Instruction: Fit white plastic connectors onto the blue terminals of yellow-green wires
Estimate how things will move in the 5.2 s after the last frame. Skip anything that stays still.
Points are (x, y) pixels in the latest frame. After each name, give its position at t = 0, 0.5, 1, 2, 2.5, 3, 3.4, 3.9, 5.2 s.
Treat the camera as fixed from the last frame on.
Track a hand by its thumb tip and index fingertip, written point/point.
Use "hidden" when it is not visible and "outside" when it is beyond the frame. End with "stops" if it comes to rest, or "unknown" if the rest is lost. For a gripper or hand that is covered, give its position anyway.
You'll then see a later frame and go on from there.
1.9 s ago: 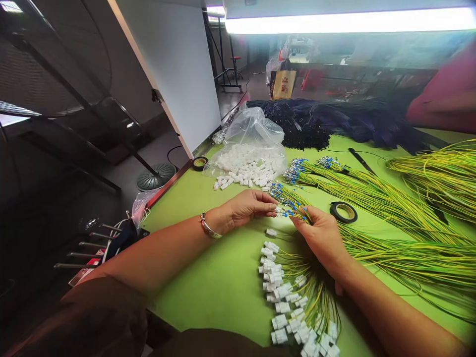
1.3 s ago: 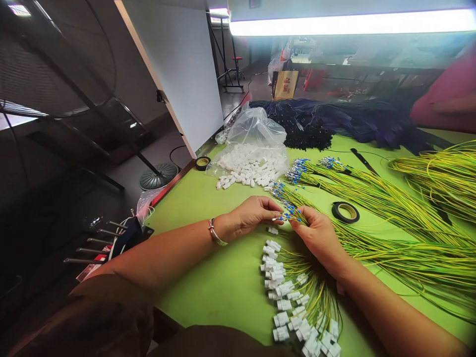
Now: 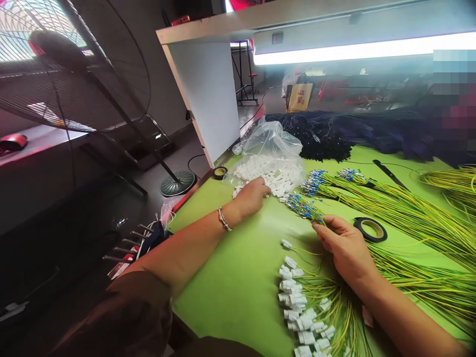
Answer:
bunch of yellow-green wires with blue terminals: (321, 220) (325, 223) (323, 226) (314, 230) (323, 222) (325, 226) (326, 229) (322, 228) (323, 222)
white plastic connector: (266, 193) (287, 202) (298, 221) (295, 226) (287, 240) (287, 240) (287, 240) (287, 240) hidden
white plastic connector: hidden hidden hidden hidden (272, 196) (286, 202) (293, 216) (297, 221) (292, 262)
left hand: (264, 194)/(272, 195) (286, 206)/(289, 206) (305, 221)/(299, 221) (311, 235)/(302, 231) (276, 204)/(277, 203) (283, 203)/(285, 203) (297, 216)/(293, 212) (303, 221)/(296, 217) (291, 250)/(292, 252)
right hand: (313, 224)/(316, 224) (316, 227)/(322, 234) (315, 236)/(323, 241) (305, 235)/(311, 245) (313, 225)/(316, 226) (312, 227)/(311, 231) (315, 229)/(315, 234) (311, 228)/(314, 236) (313, 224)/(314, 222)

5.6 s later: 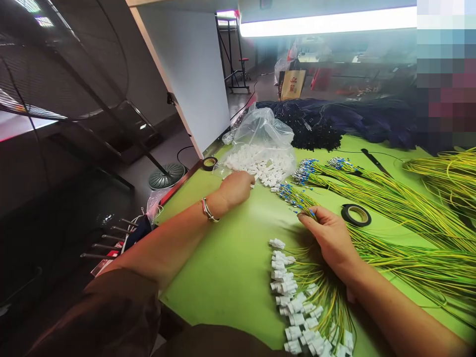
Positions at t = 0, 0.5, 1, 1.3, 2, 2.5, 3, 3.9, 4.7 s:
bunch of yellow-green wires with blue terminals: (312, 214) (312, 212) (313, 212) (314, 214) (311, 220) (313, 219) (308, 218) (301, 223) (308, 215)
white plastic connector: hidden (253, 192) (256, 195) (280, 195) (286, 209) (294, 213) (292, 215) (286, 221) (276, 227)
left hand: (249, 188)/(252, 187) (250, 189)/(258, 190) (252, 196)/(258, 197) (269, 202)/(279, 200) (292, 208)/(288, 209) (295, 212)/(290, 213) (296, 217)/(288, 214) (295, 225)/(288, 223) (250, 183)/(250, 185)
right hand: (300, 215)/(301, 220) (301, 215)/(306, 223) (302, 214)/(307, 223) (303, 215)/(306, 223) (300, 220)/(306, 230) (301, 217)/(308, 229) (296, 219)/(296, 226) (292, 225)/(296, 234) (298, 216)/(299, 220)

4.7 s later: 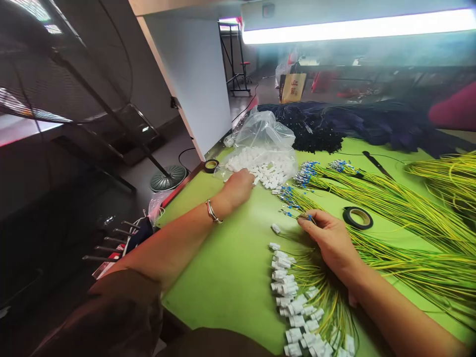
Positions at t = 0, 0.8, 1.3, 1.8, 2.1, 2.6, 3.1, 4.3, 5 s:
bunch of yellow-green wires with blue terminals: (309, 217) (320, 220) (319, 218) (318, 215) (316, 215) (307, 218) (310, 216) (320, 217) (318, 221)
white plastic connector: hidden (283, 207) (287, 212) (290, 211) (295, 213) (292, 214) (289, 226) (276, 233) (276, 233)
left hand: (251, 185)/(251, 187) (290, 205)/(283, 204) (289, 212)/(290, 208) (292, 215)/(289, 209) (295, 216)/(288, 215) (293, 219)/(286, 213) (284, 231)/(289, 230) (288, 220)/(289, 219) (298, 219)/(295, 219)
right hand: (299, 219)/(300, 222) (302, 220)/(304, 231) (303, 223)/(306, 231) (304, 220)/(314, 232) (301, 219)/(311, 232) (298, 219)/(306, 233) (300, 217)/(305, 230) (306, 219)/(308, 223) (303, 220)/(303, 223)

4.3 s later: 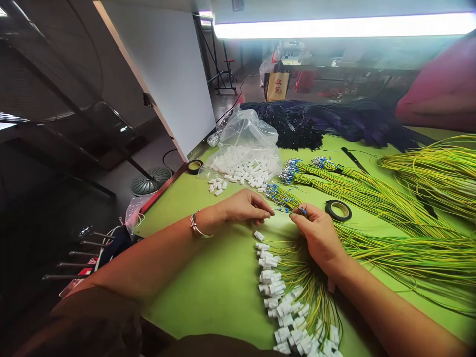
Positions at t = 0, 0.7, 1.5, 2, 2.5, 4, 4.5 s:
bunch of yellow-green wires with blue terminals: (303, 212) (301, 216) (301, 216) (301, 216) (291, 220) (302, 213) (299, 216)
white plastic connector: (270, 214) (276, 217) (274, 213) (276, 214) (275, 215) (260, 225) (260, 225)
white plastic connector: hidden hidden hidden hidden hidden (263, 197) (274, 212)
left hand: (273, 217)/(274, 216) (281, 216)/(279, 216) (275, 214)/(277, 202) (277, 216)/(276, 205) (280, 220)/(278, 207) (265, 199)/(264, 197) (277, 213)/(275, 206)
right hand: (290, 215)/(292, 219) (287, 216)/(287, 220) (290, 221)/(290, 224) (290, 220)/(290, 223) (285, 221)/(285, 225) (288, 215)/(291, 219) (286, 218)/(289, 224)

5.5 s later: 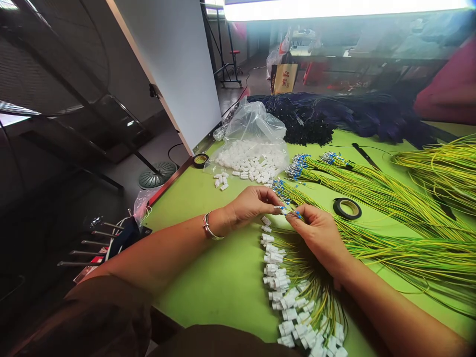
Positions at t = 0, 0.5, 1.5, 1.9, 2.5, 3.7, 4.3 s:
bunch of yellow-green wires with blue terminals: (299, 215) (299, 215) (310, 207) (313, 204) (315, 214) (317, 209) (316, 210)
white plastic connector: (283, 210) (284, 210) (279, 228) (266, 217) stops
white plastic connector: hidden hidden hidden hidden (265, 191) (278, 205) (280, 204)
left hand: (286, 213)/(280, 207) (286, 213)/(277, 205) (277, 231)/(279, 227) (239, 190)/(240, 187) (258, 197)/(264, 197) (284, 209)/(287, 197) (284, 205)/(282, 200)
right hand: (288, 215)/(293, 223) (289, 215)/(296, 225) (295, 208)/(297, 214) (304, 204)/(304, 198) (298, 211)/(300, 216) (300, 207)/(305, 216) (300, 208)/(306, 218)

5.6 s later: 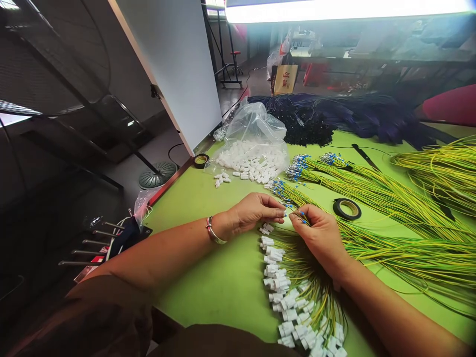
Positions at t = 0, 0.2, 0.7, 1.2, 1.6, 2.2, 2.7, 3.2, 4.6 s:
bunch of yellow-green wires with blue terminals: (303, 218) (301, 219) (312, 205) (311, 212) (317, 213) (313, 215) (311, 216) (309, 215) (299, 216)
white plastic connector: (286, 213) (285, 214) (281, 270) hidden hidden hidden hidden hidden hidden
white plastic connector: hidden hidden hidden hidden (276, 204) (282, 208) (284, 210) stops
left hand: (291, 214)/(284, 211) (291, 215)/(281, 212) (275, 270)/(280, 268) (229, 182)/(235, 183) (283, 208)/(280, 204) (286, 211)/(285, 201) (287, 215)/(289, 196) (287, 216)/(289, 195) (286, 216)/(287, 203)
right hand: (292, 217)/(295, 223) (290, 219)/(293, 225) (301, 203)/(298, 208) (296, 211)/(297, 213) (297, 211)/(301, 217) (297, 213)/(301, 219) (294, 214)/(299, 221) (293, 212)/(293, 215) (289, 214)/(293, 220)

